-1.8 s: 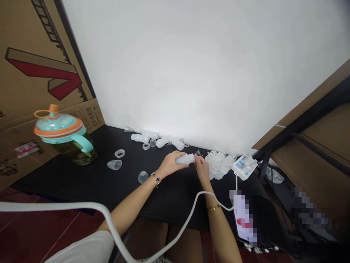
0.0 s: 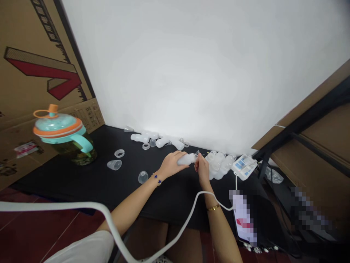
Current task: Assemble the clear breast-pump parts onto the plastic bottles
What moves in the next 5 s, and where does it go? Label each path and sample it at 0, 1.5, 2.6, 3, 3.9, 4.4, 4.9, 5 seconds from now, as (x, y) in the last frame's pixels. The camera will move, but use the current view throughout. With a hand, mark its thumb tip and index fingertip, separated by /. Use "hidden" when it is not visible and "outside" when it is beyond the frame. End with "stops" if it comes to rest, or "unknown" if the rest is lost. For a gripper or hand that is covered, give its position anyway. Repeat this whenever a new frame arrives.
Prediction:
frosted plastic baby bottle: (186, 159) (182, 161) (145, 138) (157, 141) (166, 145) (172, 149) (176, 153) (176, 155)
clear dome bottle cap: (143, 177) (143, 177) (143, 177) (143, 177) (176, 166) (181, 164) (189, 159) (189, 159)
left hand: (188, 166)/(188, 154) (187, 158)/(187, 154) (145, 132)/(144, 132) (158, 138)/(155, 135) (167, 142)/(164, 138) (174, 145)/(173, 143) (178, 149)/(178, 150) (180, 150)/(179, 152)
right hand: (200, 153)/(197, 164) (187, 159)/(185, 159) (175, 171)/(171, 169) (170, 176)/(166, 171) (178, 169)/(175, 163) (181, 165)/(182, 159) (191, 156)/(190, 160) (192, 155)/(191, 159)

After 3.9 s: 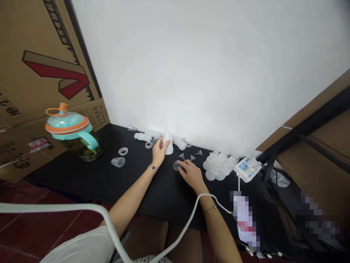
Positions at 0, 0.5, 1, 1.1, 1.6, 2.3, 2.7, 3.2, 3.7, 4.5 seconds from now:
frosted plastic baby bottle: (168, 144) (173, 149) (178, 153) (178, 154) (180, 154) (180, 155) (181, 156) (181, 156) (181, 157) (185, 163)
clear dome bottle cap: (177, 166) (183, 164) (189, 159) (189, 159) (194, 156) (192, 155) (190, 156) (189, 155) (189, 156) (185, 156)
left hand: (169, 141)/(167, 138) (175, 144)/(175, 143) (180, 148)/(180, 150) (182, 149)/(181, 151) (183, 160)/(181, 151) (183, 161)/(181, 152) (185, 163)/(184, 154) (186, 162)/(184, 153) (186, 162)/(186, 154) (186, 165)/(190, 151)
right hand: (179, 168)/(177, 163) (182, 165)/(184, 159) (193, 156)/(192, 160) (194, 155)/(192, 159) (197, 154)/(197, 155) (196, 155)/(197, 154) (194, 155)/(196, 154) (194, 155)/(196, 155) (194, 156)/(195, 154) (185, 163)/(191, 151)

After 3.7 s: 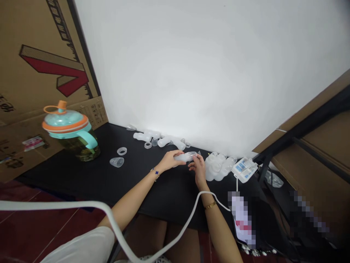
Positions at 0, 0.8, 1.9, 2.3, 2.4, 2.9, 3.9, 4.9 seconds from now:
frosted plastic baby bottle: (181, 157) (184, 164) (182, 165) stops
clear dome bottle cap: (191, 156) (187, 157) (186, 158) stops
right hand: (193, 156)/(195, 155) (185, 163)/(191, 151) (185, 163)/(188, 151) (184, 163)/(188, 151) (184, 163)/(188, 151) (184, 163)/(187, 151) stops

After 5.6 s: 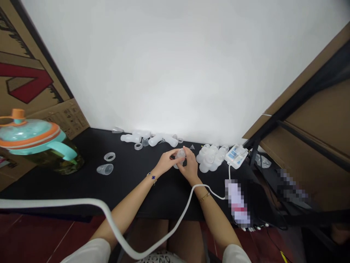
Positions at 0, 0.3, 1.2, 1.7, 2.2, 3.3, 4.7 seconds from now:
frosted plastic baby bottle: (178, 161) (183, 159) (192, 161) (193, 162) hidden (197, 161) (197, 161)
translucent screw collar ring: (138, 146) (138, 146) (138, 146) (138, 146) (138, 146) hidden (164, 149)
left hand: (183, 158)/(183, 151) (185, 159)/(185, 153) (185, 161)/(185, 156) (185, 161)/(184, 157) (184, 165)/(184, 162) (146, 146)/(143, 145) (171, 150)/(169, 148)
right hand: (180, 159)/(183, 147) (183, 157)/(184, 147) (197, 155)/(191, 147) (198, 156)/(190, 148) (195, 155)/(189, 148) (178, 159)/(175, 154) (176, 160)/(173, 157)

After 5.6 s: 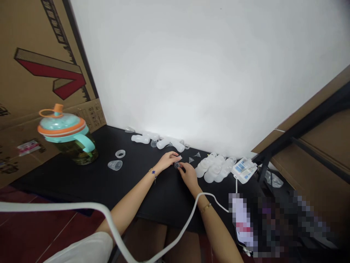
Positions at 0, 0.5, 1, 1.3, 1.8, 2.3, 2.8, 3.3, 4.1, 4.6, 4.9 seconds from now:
clear silicone nipple: (177, 165) (176, 167) (181, 165) (181, 166) (184, 165) (184, 164) (185, 163) stops
left hand: (181, 158)/(179, 157) (182, 158)/(180, 157) (181, 159)/(180, 154) (181, 159)/(180, 154) (181, 160)/(179, 153) (182, 160)/(181, 151) (178, 148)/(181, 153) (182, 157)/(181, 150) (183, 158)/(182, 152) (185, 163)/(185, 155) (186, 163)/(186, 156)
right hand: (180, 167)/(177, 165) (180, 166)/(178, 166) (183, 164)/(183, 164) (182, 164)/(183, 165) (182, 166)/(182, 163) (184, 164)/(182, 161) (187, 160)/(184, 161) (186, 161)/(186, 158) (183, 163)/(186, 160) stops

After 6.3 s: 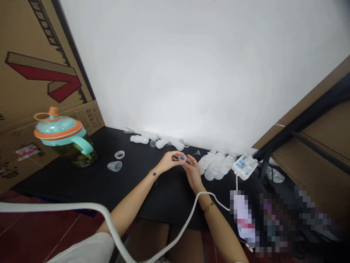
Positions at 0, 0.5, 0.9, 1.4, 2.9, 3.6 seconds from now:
left hand: (185, 162)/(185, 156) (183, 157)/(183, 157) (182, 156)/(183, 156) (184, 157)/(184, 157) (181, 154)/(181, 156) (185, 162)/(184, 156)
right hand: (185, 162)/(188, 155) (182, 163)/(185, 157) (180, 164)/(184, 155) (180, 163)/(183, 156) (181, 162)/(182, 160) (185, 160)/(186, 161)

